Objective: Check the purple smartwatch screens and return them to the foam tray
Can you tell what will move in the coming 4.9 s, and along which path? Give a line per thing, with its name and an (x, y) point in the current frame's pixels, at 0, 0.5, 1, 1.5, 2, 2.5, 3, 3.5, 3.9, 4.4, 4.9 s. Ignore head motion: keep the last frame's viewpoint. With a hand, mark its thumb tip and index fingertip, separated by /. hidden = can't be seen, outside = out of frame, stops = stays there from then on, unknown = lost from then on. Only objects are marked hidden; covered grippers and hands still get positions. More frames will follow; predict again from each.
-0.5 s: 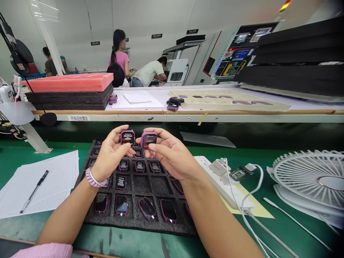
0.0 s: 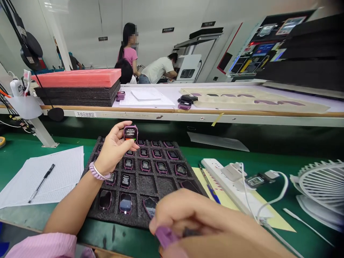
purple smartwatch: (130, 133) (132, 135) (136, 138) (141, 137) (135, 135) (89, 117) (95, 120) (106, 109) (113, 113) (126, 129) (124, 128)
purple smartwatch: (169, 239) (204, 207) (166, 131) (169, 130) (170, 131) (165, 134) (165, 135) (167, 133) (166, 134) (162, 135) (161, 135)
left hand: (137, 140)/(131, 123) (140, 144)/(133, 125) (143, 147)/(138, 130) (142, 146)/(142, 127) (133, 137)/(136, 124) (93, 124)/(87, 107) (100, 126)/(94, 110) (112, 115)/(105, 98) (119, 122)/(112, 102) (132, 134)/(125, 118) (118, 120)/(123, 118)
right hand: (159, 252)/(145, 227) (198, 199)/(185, 156) (167, 134)/(164, 123) (167, 135)/(167, 123) (167, 135)/(166, 123) (162, 136)/(162, 126) (162, 135)/(161, 125) (166, 134)/(164, 123) (164, 140)/(163, 124) (163, 146)/(158, 125) (160, 145)/(157, 125)

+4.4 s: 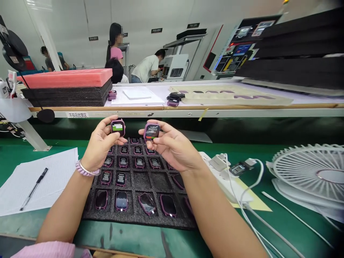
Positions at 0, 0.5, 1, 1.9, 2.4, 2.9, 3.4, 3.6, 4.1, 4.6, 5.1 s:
purple smartwatch: (118, 128) (115, 127) (116, 128) (117, 129) (116, 128) (115, 125) (125, 132) (125, 133) (129, 134) stops
purple smartwatch: (152, 132) (151, 131) (155, 131) (159, 90) (160, 84) (159, 97) (149, 134) stops
left hand: (123, 133)/(116, 117) (109, 119)/(114, 118) (109, 119)/(116, 118) (109, 118)/(116, 119) (105, 117)/(115, 116) (116, 125)/(114, 113) (131, 141)/(127, 123) (131, 139)/(127, 125) (133, 139)/(130, 126) stops
right hand: (153, 142)/(148, 123) (150, 141)/(147, 123) (153, 135)/(151, 123) (163, 80)/(158, 82) (171, 77)/(160, 74) (164, 105)/(158, 88) (148, 144)/(145, 126) (148, 144)/(144, 126) (147, 144)/(143, 127) (149, 140)/(144, 128) (148, 145)/(143, 127)

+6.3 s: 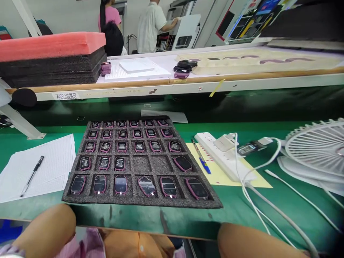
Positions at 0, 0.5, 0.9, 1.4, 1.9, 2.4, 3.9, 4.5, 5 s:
purple smartwatch: hidden hidden hidden (143, 136) (143, 162) (142, 165) stops
purple smartwatch: hidden hidden hidden (169, 139) (165, 162) (160, 164) stops
purple smartwatch: (78, 184) (78, 184) (78, 184) (78, 183) (78, 182) (78, 182) (117, 116) (119, 123) (120, 122)
purple smartwatch: (183, 163) (183, 163) (183, 163) (183, 163) (183, 163) (183, 163) (137, 119) (139, 124) (141, 124)

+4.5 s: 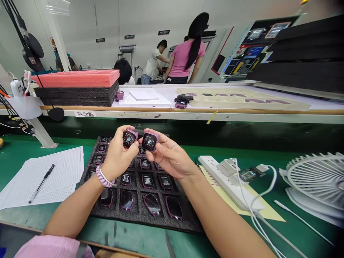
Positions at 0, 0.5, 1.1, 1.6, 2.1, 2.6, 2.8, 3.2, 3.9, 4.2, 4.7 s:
purple smartwatch: (129, 139) (129, 138) (130, 139) (130, 138) (130, 138) (128, 136) (130, 137) (134, 139) (137, 140) stops
left hand: (137, 143)/(133, 130) (140, 143)/(134, 130) (140, 144)/(135, 131) (141, 143)/(135, 130) (142, 142)/(135, 130) (141, 140)/(133, 130) (135, 131)/(132, 129) (137, 135)/(135, 129) (140, 143)/(138, 133) stops
right hand: (154, 144)/(143, 131) (156, 145)/(145, 131) (159, 145)/(148, 131) (159, 145)/(148, 132) (158, 147)/(145, 132) (156, 143)/(145, 131) (153, 135)/(143, 133) (153, 138)/(149, 132) (151, 144)/(148, 133) (151, 147)/(148, 133) (151, 147)/(148, 133)

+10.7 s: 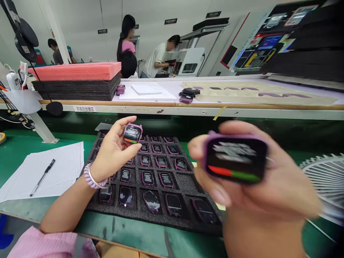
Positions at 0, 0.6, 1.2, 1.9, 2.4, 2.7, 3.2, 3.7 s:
purple smartwatch: (236, 158) (159, 132) (166, 131) (166, 132) (163, 133) (162, 134) (159, 135) (159, 136)
left hand: (145, 144)/(137, 119) (136, 135)/(132, 122) (141, 137)/(133, 117) (142, 138)/(134, 119) unknown
right hand: (238, 182)/(211, 137) (162, 138)/(156, 123) (164, 137)/(163, 120) (162, 140)/(163, 121) unknown

